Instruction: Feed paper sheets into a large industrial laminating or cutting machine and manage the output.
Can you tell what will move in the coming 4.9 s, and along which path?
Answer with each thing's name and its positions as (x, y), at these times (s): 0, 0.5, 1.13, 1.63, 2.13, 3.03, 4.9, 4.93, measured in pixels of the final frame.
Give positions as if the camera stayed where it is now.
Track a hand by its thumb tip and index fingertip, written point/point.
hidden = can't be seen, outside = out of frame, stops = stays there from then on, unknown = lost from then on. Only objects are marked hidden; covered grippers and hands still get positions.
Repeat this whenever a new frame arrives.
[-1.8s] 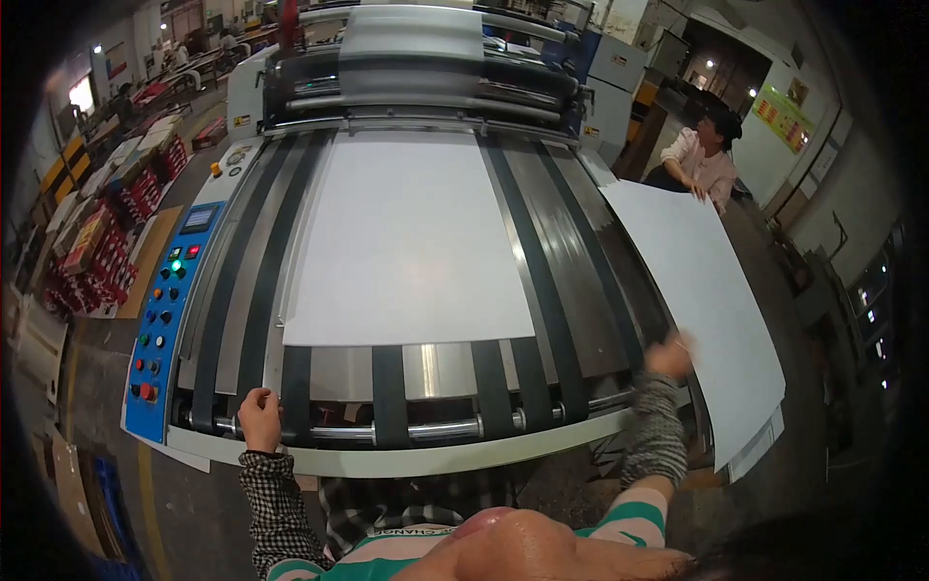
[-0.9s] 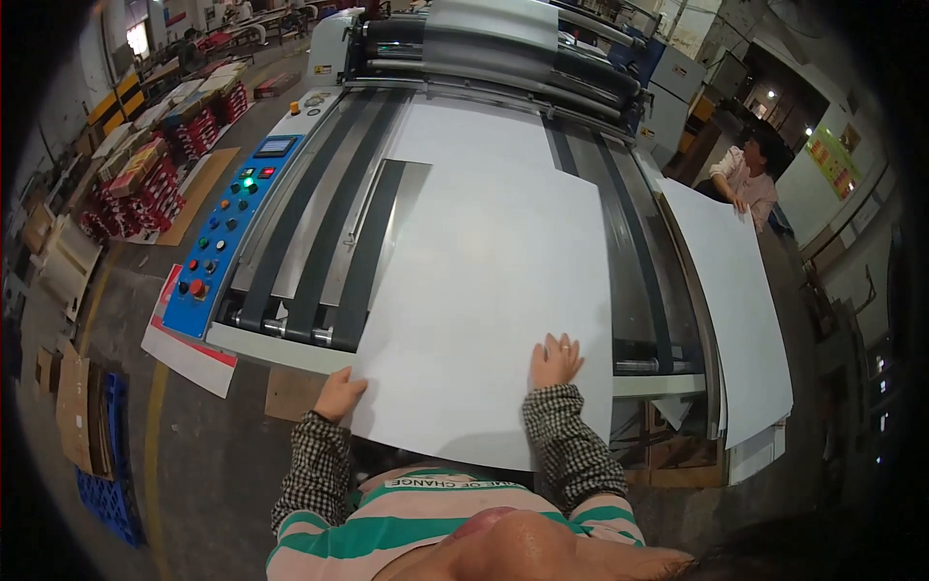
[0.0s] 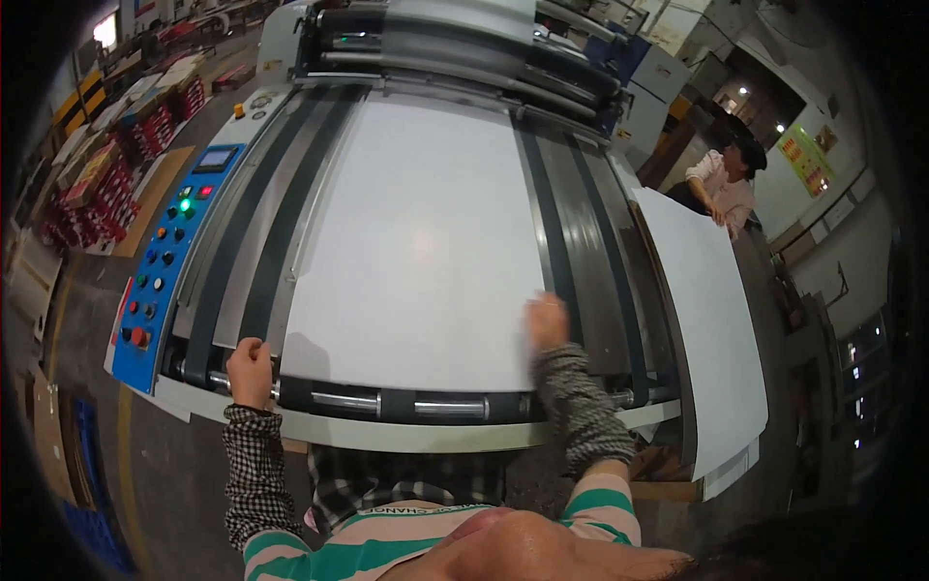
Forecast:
large white paper sheet: (711, 312) (690, 315) (508, 329) (407, 304) (415, 230) (431, 157) hidden hidden
large white paper sheet: hidden hidden (709, 312) (709, 312) (709, 312) (601, 358) (449, 222) (449, 222)
large white paper sheet: hidden hidden hidden hidden hidden (723, 325) (699, 348) (684, 356)
left hand: (264, 346)/(262, 345) (323, 377)/(329, 356) (392, 398)/(387, 374) (302, 422)/(310, 414) (285, 339)/(280, 332) (459, 419)/(457, 405) (429, 390)/(423, 381) (441, 402)/(435, 390)
right hand: (532, 307)/(534, 295) (652, 397)/(659, 383) (427, 341)/(432, 327) (476, 337)/(489, 315) (467, 265)/(476, 250) (502, 352)/(501, 353) (601, 384)/(605, 384) (582, 379)/(586, 377)

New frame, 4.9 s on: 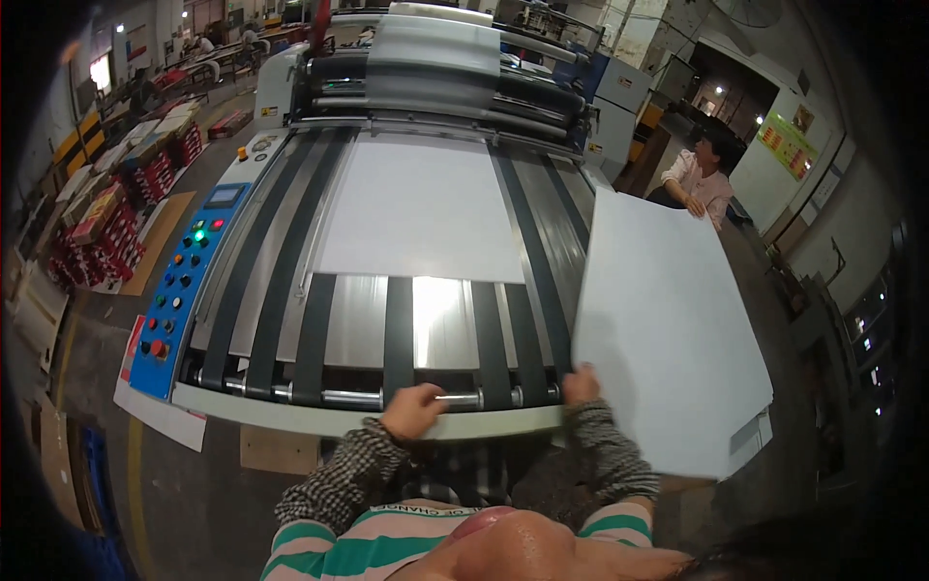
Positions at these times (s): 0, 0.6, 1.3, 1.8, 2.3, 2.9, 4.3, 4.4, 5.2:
large white paper sheet: (660, 327) (423, 354) (388, 266) (421, 205) (421, 205) (421, 205) hidden hidden hidden
large white paper sheet: hidden (697, 297) (697, 297) (697, 297) (579, 349) (417, 345) (416, 203) (416, 203) hidden
large white paper sheet: hidden hidden hidden hidden (710, 302) (710, 302) (628, 343) (587, 361) (352, 345)
left hand: (440, 399)/(435, 391) (321, 433)/(325, 423) (293, 390)/(292, 386) (275, 366)/(273, 369) (447, 424)/(443, 411) (319, 466)/(323, 457) (458, 413)/(455, 404) (461, 423)/(454, 411) (308, 453)/(312, 447)
right hand: (576, 374)/(580, 373) (511, 384)/(521, 372) (478, 335)/(489, 317) (669, 363)/(685, 349) (475, 355)/(477, 357) (494, 398)/(507, 378) (527, 374)/(532, 369) (492, 365)/(495, 361) (490, 395)/(503, 373)

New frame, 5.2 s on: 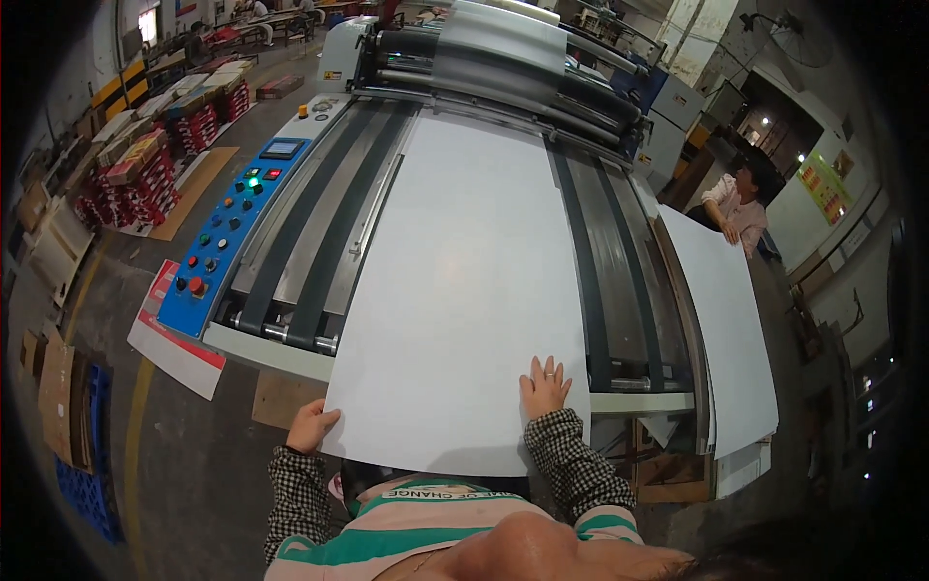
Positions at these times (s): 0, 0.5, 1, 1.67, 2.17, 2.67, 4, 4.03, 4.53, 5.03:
large white paper sheet: (464, 283) (476, 214) (510, 177) (510, 177) hidden hidden hidden hidden hidden hidden
large white paper sheet: (726, 320) (726, 320) (718, 318) (562, 330) (464, 293) (465, 237) (477, 149) (477, 149) hidden hidden
large white paper sheet: hidden hidden hidden (729, 319) (729, 319) (729, 319) (490, 324) (482, 320) (460, 259) (515, 188)
left hand: (338, 411)/(342, 406) (317, 323)/(313, 320) (313, 330)/(316, 333) (416, 391)/(422, 380) (336, 422)/(342, 412) (325, 333)/(322, 330) (351, 398)/(356, 389) (347, 403)/(352, 394) (336, 371)/(339, 367) (325, 316)/(321, 315)
right hand: (524, 378)/(538, 359) (513, 309)/(522, 295) (693, 417)/(706, 413) (501, 361)/(498, 359) (523, 373)/(535, 354) (517, 303)/(525, 290) (540, 372)/(548, 364) (538, 375)/(547, 365) (520, 345)/(530, 326) (611, 323)/(615, 319)

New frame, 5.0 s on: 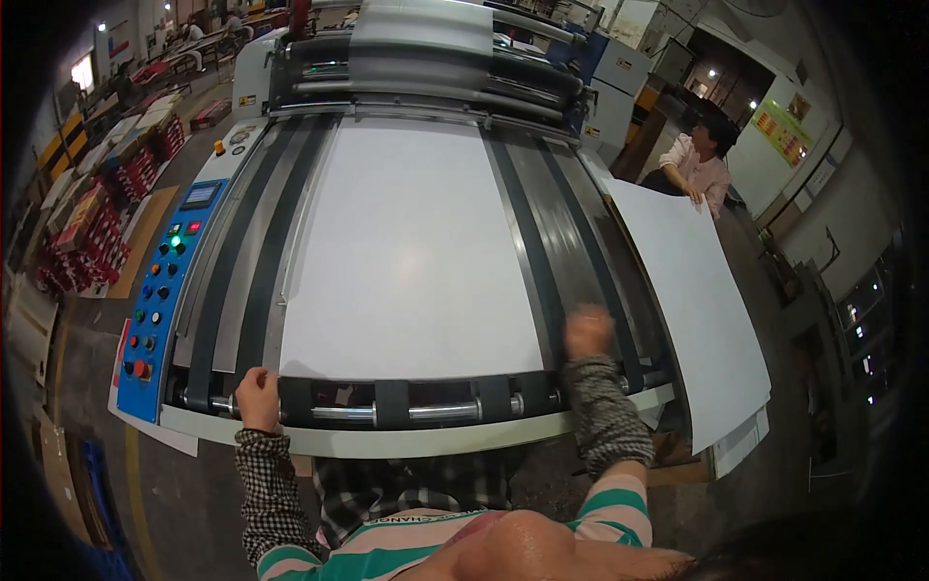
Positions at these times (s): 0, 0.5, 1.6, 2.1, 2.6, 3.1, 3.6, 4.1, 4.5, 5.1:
large white paper sheet: (697, 298) (660, 332) (332, 358) (306, 288) (306, 288) (306, 288) (306, 288) hidden hidden hidden
large white paper sheet: hidden hidden (693, 299) (693, 299) (666, 298) (480, 439) (364, 402) (361, 273) (367, 235) (367, 235)
large white paper sheet: hidden hidden hidden hidden hidden (696, 294) (696, 294) (696, 294) (696, 294) (545, 354)
left hand: (263, 379)/(260, 377) (414, 401)/(408, 392) (295, 447)/(299, 439) (285, 366)/(275, 360) (378, 387)/(373, 380) (346, 431)/(352, 426) (306, 491)/(313, 484) (264, 404)/(268, 404) (264, 388)/(267, 392) (427, 432)/(425, 422)
right hand: (571, 322)/(575, 316) (563, 386)/(567, 388) (479, 386)/(490, 362) (528, 317)/(532, 308) (614, 372)/(619, 370) (484, 375)/(483, 373) (485, 385)/(495, 361) (464, 309)/(473, 290) (685, 378)/(698, 367) (453, 374)/(452, 368)

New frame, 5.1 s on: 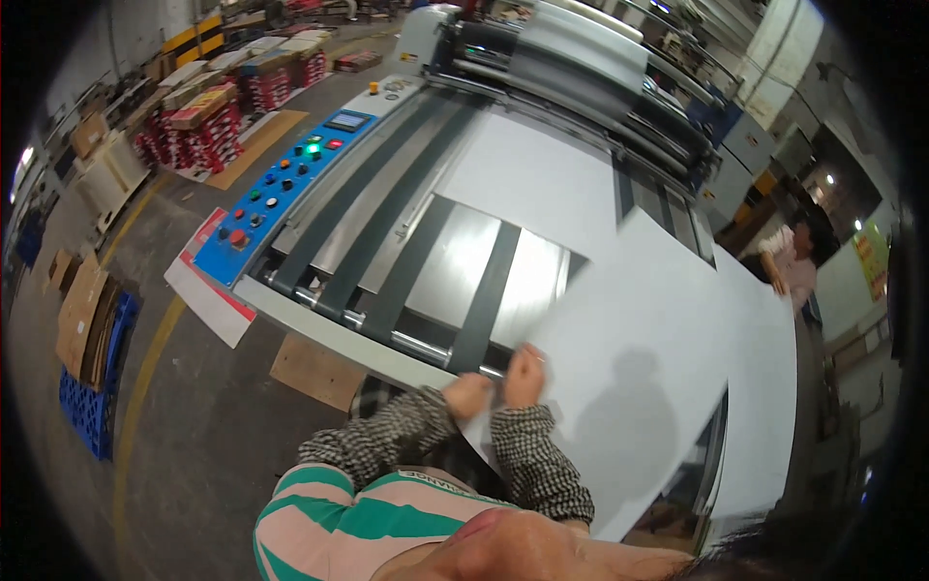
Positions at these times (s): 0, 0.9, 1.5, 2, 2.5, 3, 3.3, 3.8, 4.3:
large white paper sheet: (617, 370) (499, 250) (565, 172) (565, 172) (565, 172) hidden hidden hidden hidden
large white paper sheet: (762, 378) (762, 378) (762, 378) (698, 380) (537, 327) (495, 253) (510, 226) (559, 184) (559, 184)
large white paper sheet: hidden hidden hidden hidden (756, 370) (756, 370) (756, 370) (755, 376) (642, 369)
left hand: (486, 399)/(488, 390) (359, 349)/(364, 347) (354, 297)/(352, 299) (509, 392)/(509, 381) (381, 386)/(393, 379) (349, 371)/(358, 367) (351, 310)/(352, 313) (367, 308)/(367, 313) (495, 408)/(501, 387)
right hand: (532, 357)/(532, 353) (545, 357)/(560, 341) (692, 398)/(702, 394) (595, 384)/(600, 382) (566, 385)/(572, 381) (539, 371)/(556, 356) (551, 326)/(564, 314) (703, 466)/(722, 461) (522, 368)/(528, 361)

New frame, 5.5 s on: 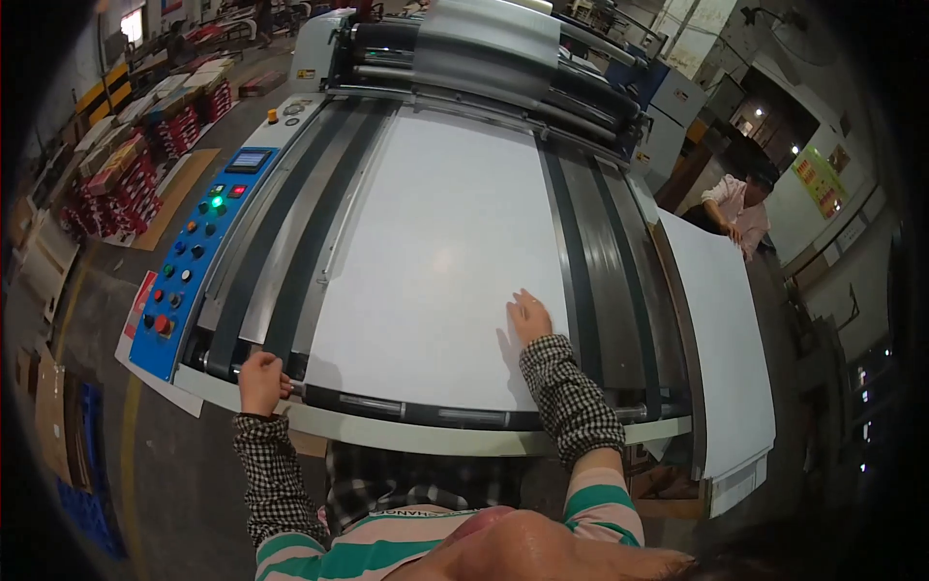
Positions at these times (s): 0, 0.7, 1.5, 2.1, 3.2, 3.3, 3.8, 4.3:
large white paper sheet: (723, 331) (694, 359) (438, 354) (445, 260) (454, 171) (454, 171) hidden hidden
large white paper sheet: hidden hidden (733, 341) (733, 341) (513, 370) (477, 359) (436, 300) (446, 255)
left hand: (281, 361)/(283, 362) (457, 403)/(452, 394) (313, 468)/(321, 456) (291, 366)/(291, 364) (384, 426)/(393, 415) (352, 434)/(360, 421) (314, 431)/(321, 422) (300, 346)/(301, 345)
right hand: (517, 318)/(523, 303) (606, 386)/(607, 387) (516, 404)/(529, 385) (516, 322)/(523, 309) (503, 386)/(500, 385) (531, 392)/(534, 386) (508, 389)/(520, 367) (540, 327)/(540, 319)

